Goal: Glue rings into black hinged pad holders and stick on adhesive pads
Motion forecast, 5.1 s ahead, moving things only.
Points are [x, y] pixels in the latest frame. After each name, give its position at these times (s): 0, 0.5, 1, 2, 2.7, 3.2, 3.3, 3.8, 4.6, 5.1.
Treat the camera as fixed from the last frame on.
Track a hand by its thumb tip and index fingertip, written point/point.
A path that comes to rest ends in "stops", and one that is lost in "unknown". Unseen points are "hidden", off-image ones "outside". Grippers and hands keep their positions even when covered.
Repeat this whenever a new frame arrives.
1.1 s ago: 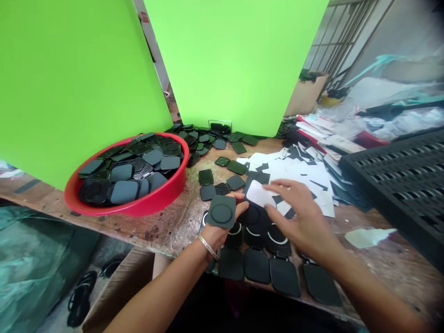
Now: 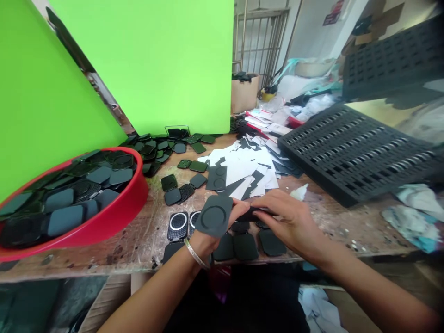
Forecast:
black adhesive pad with embossed ring: [214, 216] [252, 229] [339, 302] [159, 268] [154, 261] [139, 260] [142, 260] [151, 257] [150, 258] [155, 261]
black adhesive pad with embossed ring: [250, 215] [314, 247] outside [194, 220] [180, 210] [182, 227] [184, 229] [192, 230] stops
white backing paper: hidden [313, 232] outside hidden hidden hidden hidden hidden hidden hidden
black hinged pad holder: [176, 239] [176, 239] [176, 239] [176, 239] [171, 242] [177, 252] [180, 252] [187, 252] stops
left hand: [249, 204]/[249, 212] [297, 234]/[289, 240] outside/[401, 322] [170, 256]/[161, 237] [166, 247]/[159, 228] [168, 240]/[174, 230] [171, 240]/[177, 231] [179, 238]/[187, 231] stops
right hand: [258, 210]/[250, 209] [318, 256]/[307, 257] unknown

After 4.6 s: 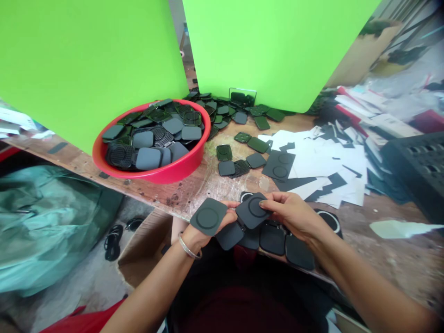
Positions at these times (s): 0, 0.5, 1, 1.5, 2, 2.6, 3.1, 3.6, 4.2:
black adhesive pad with embossed ring: [209, 216] [211, 219] [211, 222] [212, 223] [212, 226] [214, 229] [215, 230] [213, 230] [196, 213]
black adhesive pad with embossed ring: [253, 211] [253, 210] [253, 209] [254, 210] [254, 210] [255, 211] [258, 207] [259, 212] [212, 195]
black hinged pad holder: [239, 225] [240, 224] [241, 224] [241, 225] [243, 226] [244, 227] [248, 224] [247, 227] [206, 207]
left hand: [241, 213]/[246, 208] [241, 212]/[241, 206] [240, 212]/[241, 205] [241, 214]/[245, 208] [242, 215]/[247, 209] [244, 216]/[251, 212] [245, 214]/[252, 208] [248, 217]/[251, 207] [205, 198]/[203, 192]
right hand: [257, 207]/[270, 209] [257, 204]/[266, 210] [258, 203]/[265, 210] [259, 203]/[264, 210] [260, 204]/[265, 210] [264, 205]/[268, 207] [280, 203]/[280, 190] [269, 203]/[266, 201] [244, 198]/[239, 197]

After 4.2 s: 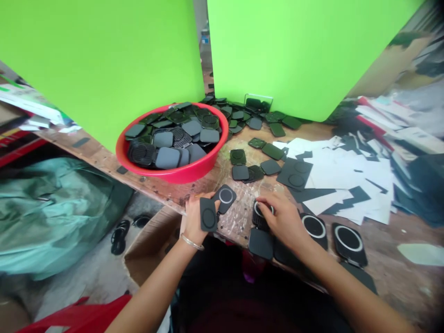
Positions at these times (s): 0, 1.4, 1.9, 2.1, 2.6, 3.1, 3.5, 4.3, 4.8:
black adhesive pad with embossed ring: [208, 215] [269, 245] [304, 205] [299, 204] [276, 217] [271, 219] stops
left hand: [218, 201]/[216, 194] [260, 238]/[264, 232] [268, 242]/[264, 208] [258, 228]/[251, 197] [255, 223]/[259, 212] [254, 222]/[260, 212] [256, 222]/[261, 213] stops
right hand: [260, 203]/[254, 202] [309, 292]/[283, 277] [321, 210]/[326, 193] [311, 208]/[314, 208] [287, 215]/[290, 219] [281, 219]/[287, 221] [281, 217]/[291, 224] [282, 220]/[294, 225] [282, 218]/[287, 221]

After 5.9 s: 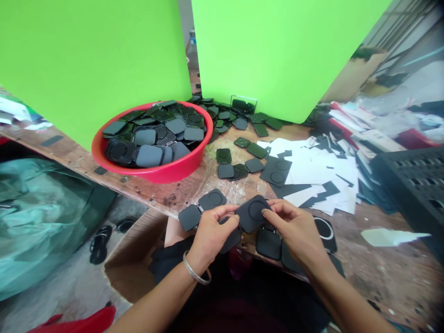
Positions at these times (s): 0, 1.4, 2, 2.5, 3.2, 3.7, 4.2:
black adhesive pad with embossed ring: [253, 213] [253, 217] [212, 199] [212, 197] [219, 194] [231, 202] [214, 191]
black hinged pad holder: [239, 227] [240, 231] [202, 208] [203, 206] [209, 205] [217, 211] [204, 199]
left hand: [242, 217]/[242, 208] [243, 219]/[240, 210] [200, 200]/[201, 196] [209, 210]/[203, 191] [213, 208]/[208, 188] [220, 218]/[218, 193] [211, 204]/[206, 183]
right hand: [263, 210]/[268, 217] [255, 202]/[257, 209] [251, 200]/[249, 208] [263, 228]/[259, 231] [256, 216]/[247, 210] [237, 201]/[241, 216] [292, 213]/[288, 214]

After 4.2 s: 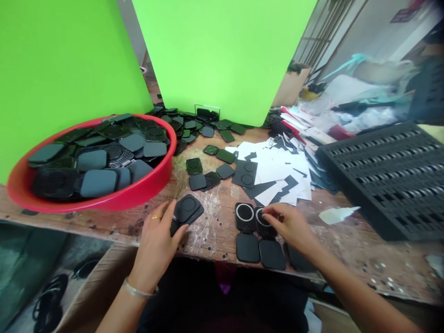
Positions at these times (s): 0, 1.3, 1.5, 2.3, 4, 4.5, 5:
black adhesive pad with embossed ring: [246, 166] [248, 162] [246, 169] [215, 224] [238, 184] [166, 255] [170, 247]
black adhesive pad with embossed ring: [243, 179] [244, 177] [245, 191] [218, 241] [219, 232] [216, 227] [217, 234]
white backing paper: hidden [243, 170] [243, 181] [220, 228] [216, 207] [210, 201] [210, 211]
left hand: [185, 222]/[177, 201] [232, 228]/[232, 217] [224, 203]/[218, 194] [215, 218]/[213, 214] [207, 212]/[205, 218] [203, 207]/[203, 207] [214, 207]/[212, 207]
right hand: [264, 215]/[261, 215] [254, 166]/[257, 158] [254, 169]/[255, 164] [218, 215]/[211, 218] [246, 187]/[241, 187] [230, 220]/[225, 208] [241, 232]/[224, 230]

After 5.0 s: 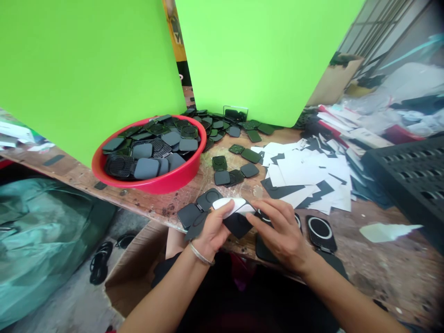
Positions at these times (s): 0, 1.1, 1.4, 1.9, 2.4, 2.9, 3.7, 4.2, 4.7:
black hinged pad holder: [265, 237] [265, 237] [265, 237] [265, 237] [269, 227] [258, 223] [256, 238] stops
black adhesive pad with embossed ring: [196, 228] [240, 247] [231, 247] [233, 249] [254, 257] [217, 229] [212, 238] stops
black adhesive pad with embossed ring: [239, 223] outside outside [295, 239] [300, 224] [285, 217] [271, 225] stops
white backing paper: [232, 205] outside stops
left hand: [237, 200]/[234, 200] [288, 233]/[267, 218] [278, 225]/[266, 216] [288, 247]/[278, 241] [271, 244]/[265, 213] [257, 224]/[257, 218] [259, 233]/[260, 230] [261, 232]/[264, 228] [265, 231]/[260, 232]
right hand: [262, 226]/[246, 220] outside outside [304, 241]/[302, 231] [305, 224]/[309, 233] [291, 217]/[288, 216] [275, 223]/[280, 229] stops

